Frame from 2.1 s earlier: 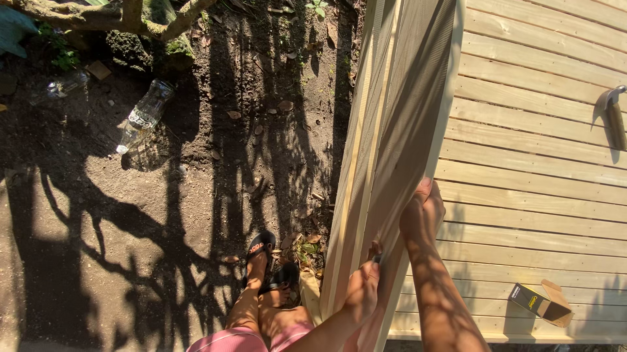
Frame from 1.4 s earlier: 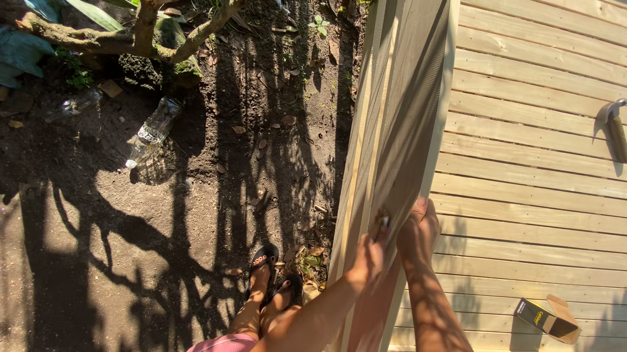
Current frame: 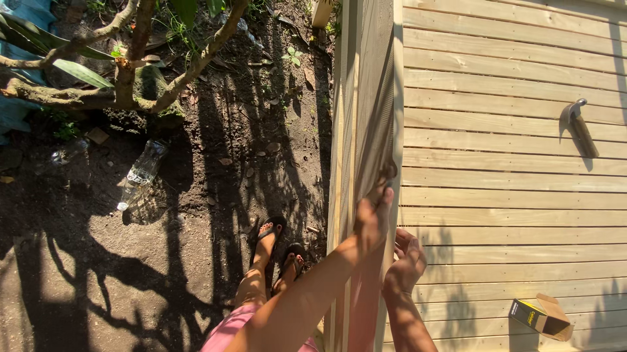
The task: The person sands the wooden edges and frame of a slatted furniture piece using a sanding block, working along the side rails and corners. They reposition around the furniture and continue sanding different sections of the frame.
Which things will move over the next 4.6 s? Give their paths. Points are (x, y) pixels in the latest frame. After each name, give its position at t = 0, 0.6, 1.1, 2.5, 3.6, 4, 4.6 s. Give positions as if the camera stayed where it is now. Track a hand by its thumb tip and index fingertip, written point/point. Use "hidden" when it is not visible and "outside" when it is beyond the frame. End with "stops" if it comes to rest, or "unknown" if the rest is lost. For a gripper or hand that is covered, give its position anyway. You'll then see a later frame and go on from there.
folded sandpaper sheet: (386, 175) (390, 196) (393, 157) (394, 118) (398, 99) (391, 148) (389, 110)
left hand: (386, 190)/(390, 178) (397, 200)/(402, 185) (398, 160)/(402, 142) (399, 123)/(402, 108) (403, 103)/(410, 97) (396, 145)/(399, 141) (399, 112)/(397, 96)
right hand: (416, 239)/(396, 231) (451, 196)/(427, 188) (420, 152)/(404, 154) (418, 163)/(406, 160) (429, 165)/(421, 162) (423, 162)/(417, 162) (430, 170)/(422, 167)

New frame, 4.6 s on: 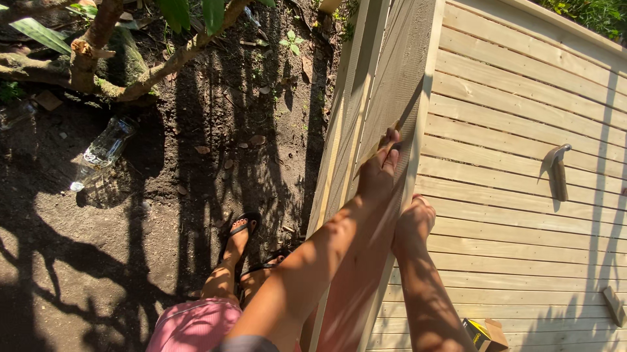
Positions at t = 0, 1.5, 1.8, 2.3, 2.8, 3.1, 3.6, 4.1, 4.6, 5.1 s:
folded sandpaper sheet: (389, 144) (378, 165) (384, 189) (385, 159) (367, 167) (368, 143) (364, 149) (357, 170) (353, 192) (345, 218)
left hand: (399, 150)/(400, 130) (385, 171)/(388, 154) (388, 184)/(394, 166) (387, 163)/(394, 153) (372, 163)/(374, 151) (373, 149)/(378, 148) (372, 145)/(371, 135) (365, 165)/(366, 153) (358, 185)/(357, 170) (351, 206)/(354, 195)
right hand: (416, 202)/(408, 197) (410, 200)/(401, 194) (408, 201)/(399, 197) (409, 201)/(398, 199) (411, 202)/(399, 201) (412, 200)/(399, 199) (414, 200)/(398, 200) (411, 165)/(406, 173) stops

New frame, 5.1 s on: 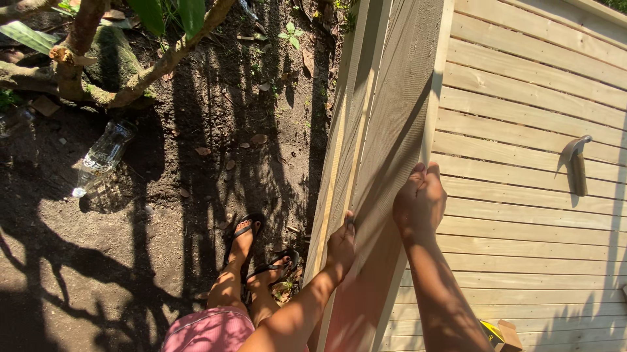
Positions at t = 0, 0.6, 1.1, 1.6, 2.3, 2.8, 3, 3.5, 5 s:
folded sandpaper sheet: (350, 221) (353, 197) (344, 244) (352, 224) (362, 170) (385, 163) (413, 64) (409, 66) (372, 135)
left hand: (356, 209)/(359, 197) (357, 188)/(364, 197) (350, 232)/(354, 229) (359, 220)/(364, 218) (367, 176)/(367, 169) (389, 163)/(399, 154) (410, 91)/(412, 78) (403, 99)/(409, 89) (391, 166)/(405, 152)
right hand: (422, 165)/(415, 172) (422, 163)/(415, 171) (418, 164)/(413, 173) (417, 168)/(414, 174) (413, 172)/(410, 176) (411, 171)/(411, 173) (410, 168)/(412, 168) (425, 167)/(403, 160) (462, 182)/(445, 171)

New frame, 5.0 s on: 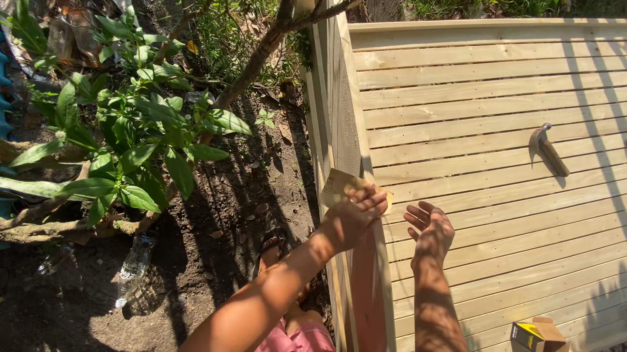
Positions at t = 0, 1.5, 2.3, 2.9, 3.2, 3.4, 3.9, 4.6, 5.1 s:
folded sandpaper sheet: (351, 191) (358, 178) (358, 144) (361, 149) (368, 160) (362, 106) (344, 123) (359, 169) (358, 177)
left hand: (374, 213)/(383, 197) (355, 185)/(357, 170) (362, 165)/(366, 161) (363, 164)/(365, 158) (371, 163)/(367, 150) (366, 134)/(369, 131) (352, 131)/(353, 130) (352, 166)/(352, 149) (362, 176)/(359, 160)
right hand: (438, 210)/(423, 203) (376, 150)/(367, 166) (382, 151)/(378, 159) (388, 148)/(383, 154) (387, 151)/(376, 161) (387, 151)/(383, 160) (388, 151)/(382, 159) (387, 153)/(375, 165) (387, 154)/(377, 166)

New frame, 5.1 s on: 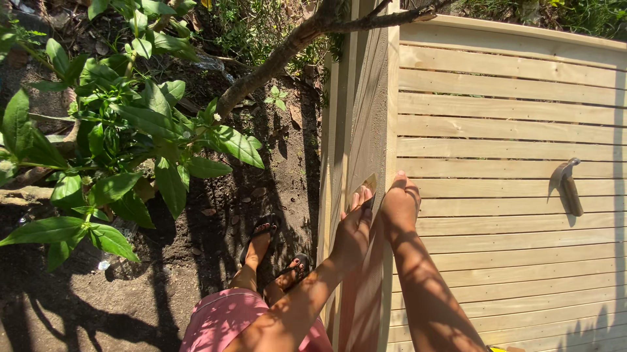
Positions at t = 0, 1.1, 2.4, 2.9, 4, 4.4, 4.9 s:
folded sandpaper sheet: (367, 191) (371, 164) (347, 109) (349, 91) (377, 301) outside outside
left hand: (372, 192)/(372, 171) (370, 172)/(370, 152) (354, 113)/(361, 124) (352, 94)/(364, 104) (370, 304)/(386, 302) outside outside
right hand: (404, 172)/(389, 179) (400, 170)/(389, 177) (395, 175)/(380, 184) (389, 175)/(375, 183) (405, 331)/(403, 323) outside outside

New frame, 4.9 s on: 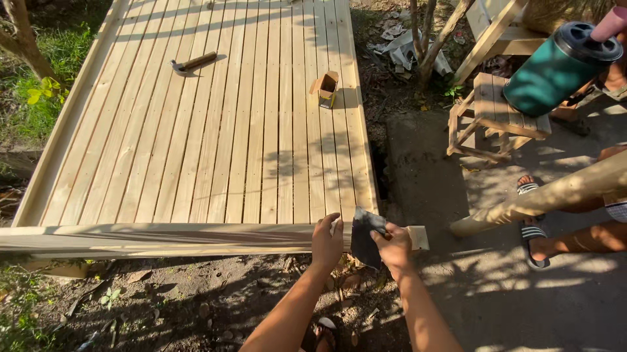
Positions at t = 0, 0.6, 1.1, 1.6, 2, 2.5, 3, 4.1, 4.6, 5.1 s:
folded sandpaper sheet: (367, 236) (346, 228) (344, 236) (345, 235) (354, 240) (351, 236) (338, 234) (458, 240) (414, 259) (396, 269)
left hand: (339, 220)/(337, 214) (310, 222)/(303, 218) (305, 230)/(295, 221) (301, 225)/(292, 215) (303, 223)/(293, 213) (304, 220)/(294, 211) (302, 220)/(295, 211) (293, 223)/(285, 216) (370, 230)/(364, 218) (363, 233)/(359, 224)
right hand: (374, 235)/(373, 226) (337, 236)/(350, 218) (334, 241)/(344, 224) (330, 237)/(339, 220) (332, 234)/(338, 221) (338, 231)/(341, 217) (339, 236)/(339, 228) (439, 252)/(449, 238) (401, 260)/(410, 242) (394, 276)/(405, 257)

